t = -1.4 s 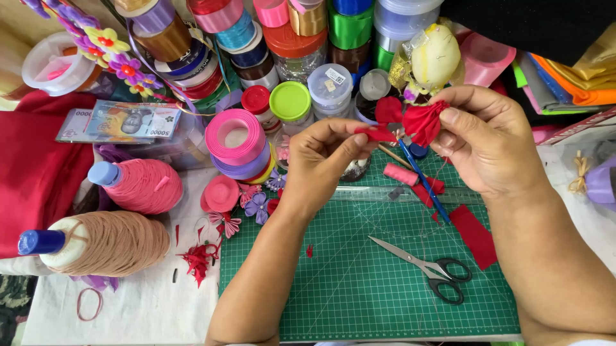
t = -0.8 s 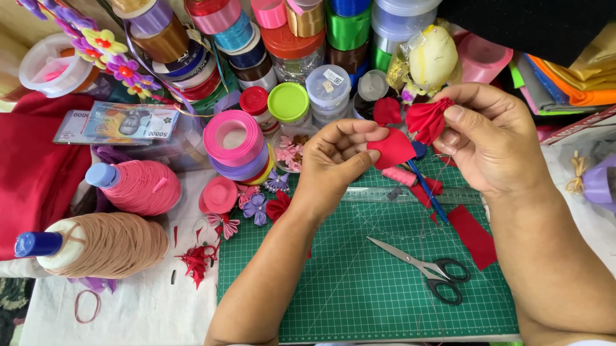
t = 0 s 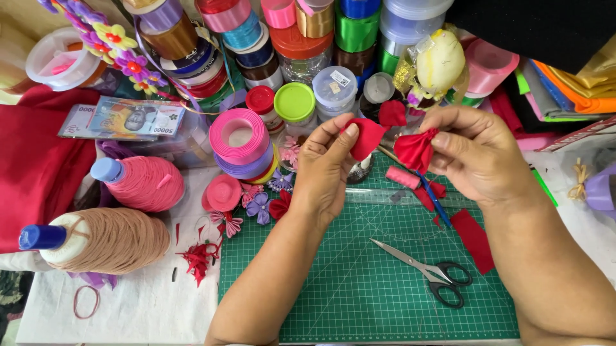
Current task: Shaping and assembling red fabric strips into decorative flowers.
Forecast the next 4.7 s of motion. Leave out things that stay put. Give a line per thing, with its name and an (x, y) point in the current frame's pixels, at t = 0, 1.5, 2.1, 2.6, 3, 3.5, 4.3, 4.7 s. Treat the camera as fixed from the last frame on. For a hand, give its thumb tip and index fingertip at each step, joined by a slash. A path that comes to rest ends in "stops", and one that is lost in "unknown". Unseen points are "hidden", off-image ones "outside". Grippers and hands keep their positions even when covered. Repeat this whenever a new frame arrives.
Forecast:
gathered red fabric flower: (416, 150) (425, 144) (438, 136) (437, 133) (417, 131) (405, 136) (404, 135) (431, 116)
red fabric petal: (365, 137) (371, 179) (387, 150) (384, 151) (384, 153) (383, 147) (386, 150) (395, 143)
left hand: (353, 130)/(350, 116) (367, 169)/(356, 174) (378, 142)/(385, 134) (388, 152)/(386, 132) (388, 150)/(383, 132) (375, 145)/(378, 118) (381, 147)/(381, 117) (388, 150)/(389, 132)
right hand: (434, 140)/(426, 129) (444, 134)/(437, 120) (460, 127)/(452, 110) (459, 124)/(450, 110) (434, 127)/(430, 112) (421, 130)/(415, 117) (419, 130)/(413, 117) (450, 111)/(446, 97)

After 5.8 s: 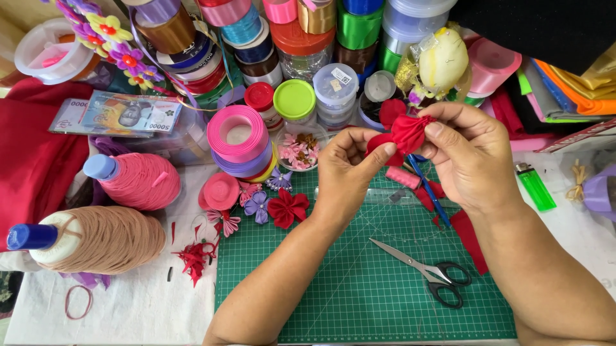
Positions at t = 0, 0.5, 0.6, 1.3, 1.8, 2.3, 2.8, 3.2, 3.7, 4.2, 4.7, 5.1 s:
gathered red fabric flower: (410, 133) (406, 138) (403, 141) (379, 157) (381, 157) (381, 157) (379, 157) (384, 152) (385, 153) (384, 152) (385, 152) (391, 157)
red fabric petal: (385, 149) (360, 132) (360, 131) (356, 132) (357, 133) (357, 132) (358, 132) (361, 129) (360, 126) (361, 127) (364, 129) (378, 146)
left hand: (392, 146)/(383, 141) (360, 130)/(355, 121) (362, 131)/(355, 121) (357, 123)/(350, 126) (359, 122)/(351, 127) (358, 123)/(350, 126) (359, 123)/(351, 127) (337, 121)/(350, 123) (361, 132)/(350, 115) (364, 133)/(354, 115) (326, 121)/(354, 114) (388, 145)/(368, 126)
right hand: (430, 127)/(423, 112) (428, 130)/(419, 115) (422, 134)/(414, 120) (390, 150)/(384, 138) (391, 149)/(386, 137) (391, 149)/(386, 136) (390, 150)/(385, 138) (396, 142)/(390, 131) (398, 144)/(391, 132) (397, 143)/(390, 132) (397, 144)/(391, 132) (403, 144)/(399, 131)

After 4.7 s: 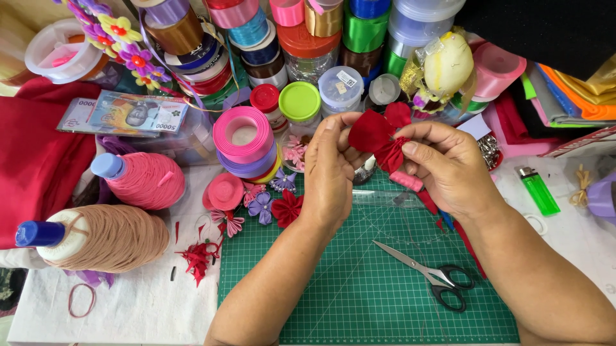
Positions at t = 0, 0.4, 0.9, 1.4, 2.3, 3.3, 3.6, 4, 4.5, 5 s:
gathered red fabric flower: (390, 155) (396, 160) (412, 145) (410, 141) (396, 162) (392, 165) (392, 163) (393, 162) stops
red fabric petal: (370, 132) (383, 149) (393, 162) (399, 162) (376, 141) (373, 141) (374, 140) (376, 142) (379, 139) (383, 138)
left hand: (331, 123)/(360, 117) (393, 148)/(374, 129) (406, 154)/(391, 146) (407, 156)/(393, 142) (386, 142)/(363, 114) (384, 141)/(361, 115) (384, 141)/(360, 117) (388, 142)/(364, 119) (383, 133)/(382, 127) (384, 134)/(385, 129)
right hand: (402, 147)/(396, 135) (408, 147)/(404, 135) (415, 147)/(411, 135) (415, 143)/(409, 131) (406, 151)/(401, 139) (403, 156)/(397, 144) (403, 156)/(398, 142) (400, 155)/(391, 137) (406, 153)/(399, 141) (404, 151)/(398, 139)

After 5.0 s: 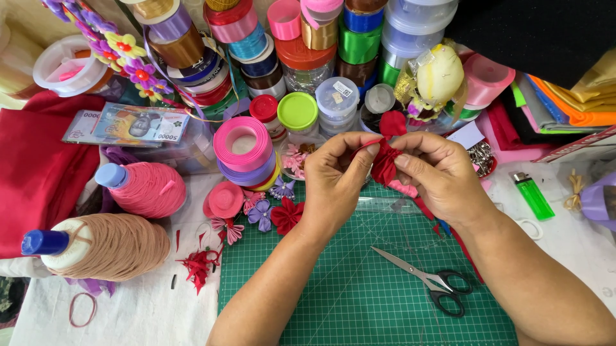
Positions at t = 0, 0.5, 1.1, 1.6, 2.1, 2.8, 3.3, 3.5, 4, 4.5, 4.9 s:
left hand: (376, 143)/(378, 138) (382, 147)/(385, 141) (372, 142)/(371, 141) (375, 143)/(373, 141) (388, 153)/(386, 148) (376, 145)/(377, 143) (382, 149)/(383, 146) (386, 152)/(385, 148) (378, 149)/(379, 146) stops

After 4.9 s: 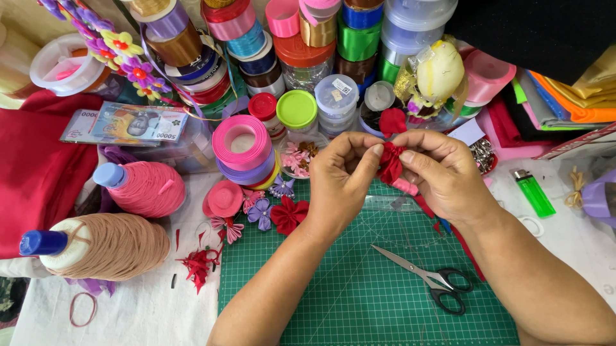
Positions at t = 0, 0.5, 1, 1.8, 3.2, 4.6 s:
gathered red fabric flower: (390, 162) (392, 161) (388, 163) (388, 162) (387, 154) (397, 195)
left hand: (378, 147)/(381, 142) (381, 148)/(381, 143) (379, 148)/(383, 145) (379, 147)/(384, 145) (388, 153)/(384, 138) (403, 199)/(403, 185)
right hand: (400, 158)/(390, 143) (401, 156)/(391, 141) (397, 154)/(390, 141) (397, 155)/(390, 143) (395, 162)/(396, 139) (406, 169)/(409, 177)

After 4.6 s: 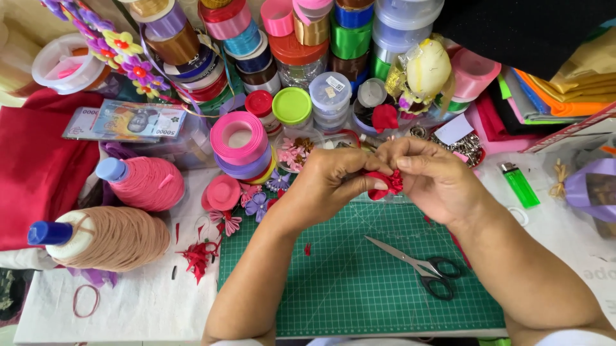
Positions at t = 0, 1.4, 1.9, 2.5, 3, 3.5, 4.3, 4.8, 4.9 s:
gathered red fabric flower: (386, 184) (287, 151) (254, 109) (294, 119) (342, 141) (366, 146) (360, 151) (365, 165) (367, 170)
sewing needle with thread: hidden hidden hidden hidden (367, 200) (358, 174) (378, 151) stops
left hand: (391, 186)/(392, 173) (284, 152)/(297, 142) (248, 113)/(259, 105) (295, 118)/(295, 111) (339, 141)/(339, 131) (363, 153)/(364, 141) (360, 157)/(362, 145) (367, 168)/(370, 155) (366, 173)/(370, 160)
right hand: (395, 159)/(397, 166) outside unknown

